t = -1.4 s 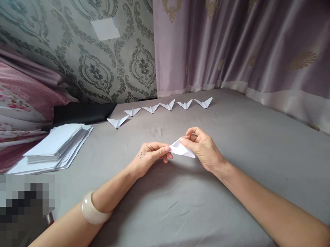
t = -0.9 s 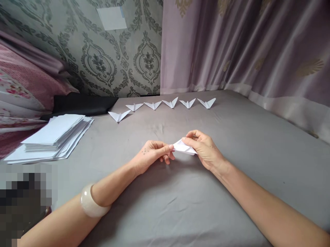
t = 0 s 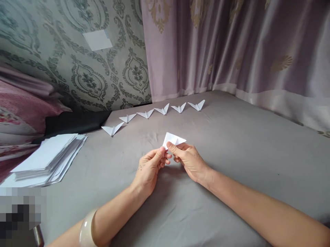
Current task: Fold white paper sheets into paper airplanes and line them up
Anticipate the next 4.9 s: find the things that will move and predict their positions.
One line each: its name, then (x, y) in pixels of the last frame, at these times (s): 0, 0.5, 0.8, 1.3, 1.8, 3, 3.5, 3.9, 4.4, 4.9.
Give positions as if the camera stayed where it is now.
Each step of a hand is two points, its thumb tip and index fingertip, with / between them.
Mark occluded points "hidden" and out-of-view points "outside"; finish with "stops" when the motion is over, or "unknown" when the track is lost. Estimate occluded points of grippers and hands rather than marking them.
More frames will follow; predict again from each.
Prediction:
folded white paper airplane: (173, 141) (176, 142) (174, 145) (171, 146) (169, 148) (164, 152) (165, 153) (164, 150) (162, 154) (156, 158)
left hand: (166, 148)/(168, 152) (169, 150)/(172, 156) (172, 153)/(171, 162) (169, 152)/(170, 160) (167, 148)/(171, 159) (164, 153)/(160, 146) (163, 157)/(167, 159) (166, 161)/(170, 163) (142, 151)/(150, 149) (143, 153)/(148, 148)
right hand: (167, 144)/(173, 156) (170, 143)/(182, 157) (167, 148)/(175, 161) (173, 141)/(181, 154) (175, 139)/(181, 153) (172, 151)/(173, 158) (173, 154)/(172, 155) (178, 157)/(169, 158) (180, 147)/(176, 149) (171, 151)/(173, 159)

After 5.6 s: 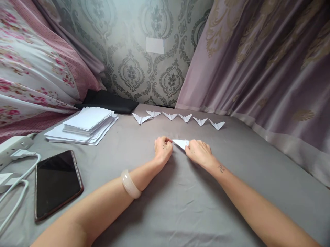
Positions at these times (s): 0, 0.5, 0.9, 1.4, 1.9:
folded white paper airplane: (183, 143) (167, 128) (158, 120) (158, 119) (164, 121)
left hand: (168, 145)/(173, 144) (167, 139)/(174, 137) (168, 139)/(173, 137) (168, 139)/(173, 137) (171, 143)/(176, 143)

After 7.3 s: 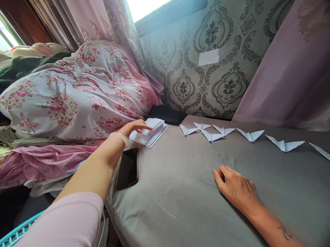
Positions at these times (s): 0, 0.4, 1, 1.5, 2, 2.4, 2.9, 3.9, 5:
white paper sheet: hidden (153, 123) (195, 133) (254, 199) (245, 196) (242, 186) (243, 182) (241, 187) (241, 187)
right hand: (217, 172)/(224, 182) (218, 172)/(222, 181) (234, 157)/(222, 166) (263, 196)/(259, 196) (274, 213)/(254, 199) (266, 206)/(258, 206) (263, 198)/(270, 210) (263, 199)/(277, 219) (255, 214)/(237, 200)

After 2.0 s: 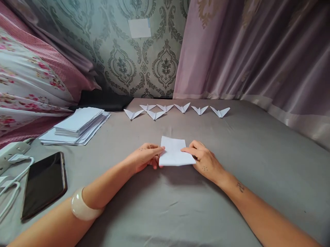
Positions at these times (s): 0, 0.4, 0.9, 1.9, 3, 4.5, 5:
white paper sheet: (174, 152) (173, 146) (174, 143) (173, 147) (173, 147) (174, 149) (174, 140)
left hand: (166, 147)/(164, 153) (160, 157)/(165, 155) (166, 147)/(161, 153) (165, 149)/(161, 155) (159, 162)/(170, 163) (159, 151)/(163, 149) (167, 155)/(166, 147)
right hand: (190, 154)/(181, 151) (186, 152)/(183, 155) (185, 148)/(189, 153) (185, 149)/(191, 157) (180, 161)/(171, 157) (183, 145)/(183, 145) (187, 138)/(188, 136)

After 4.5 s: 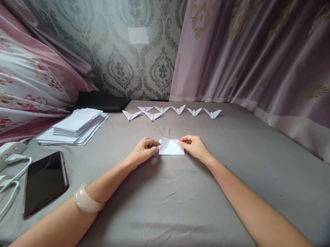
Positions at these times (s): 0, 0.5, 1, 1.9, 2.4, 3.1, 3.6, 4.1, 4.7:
white paper sheet: (171, 146) (171, 138) (170, 140) (165, 139) (164, 140) (163, 140) (163, 140) (164, 140) (168, 142)
left hand: (158, 148)/(161, 147) (165, 151)/(164, 145) (161, 146)/(162, 140) (165, 155)/(166, 151) (162, 151)/(162, 154) (161, 149)/(161, 153) (161, 149)/(159, 154) (160, 149)/(163, 146) (160, 149)/(170, 147)
right hand: (179, 143)/(179, 143) (183, 136)/(184, 134) (184, 143)/(180, 142) (175, 154)/(166, 154) (174, 146)/(175, 153) (174, 143)/(178, 149) (173, 143)/(178, 148) (174, 144)/(178, 149) (183, 143)/(181, 142)

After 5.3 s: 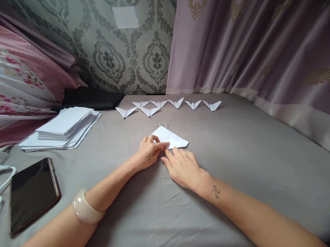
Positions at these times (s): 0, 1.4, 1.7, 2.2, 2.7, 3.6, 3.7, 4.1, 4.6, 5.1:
left hand: (159, 147)/(169, 144) (151, 138)/(148, 141) (157, 143)/(154, 141) (158, 158)/(164, 152) (163, 154)/(176, 156) (172, 145)/(168, 147) (171, 143)/(167, 146) (170, 142)/(167, 143) (170, 142)/(167, 140) (166, 140)/(170, 136)
right hand: (164, 158)/(166, 149) (177, 150)/(179, 147) (178, 146)/(178, 146) (177, 145)/(174, 147) (179, 146)/(175, 148) (190, 152)/(178, 156) (190, 152)/(179, 156) (190, 152)/(179, 156) (190, 154)/(176, 152) (191, 155)/(178, 156)

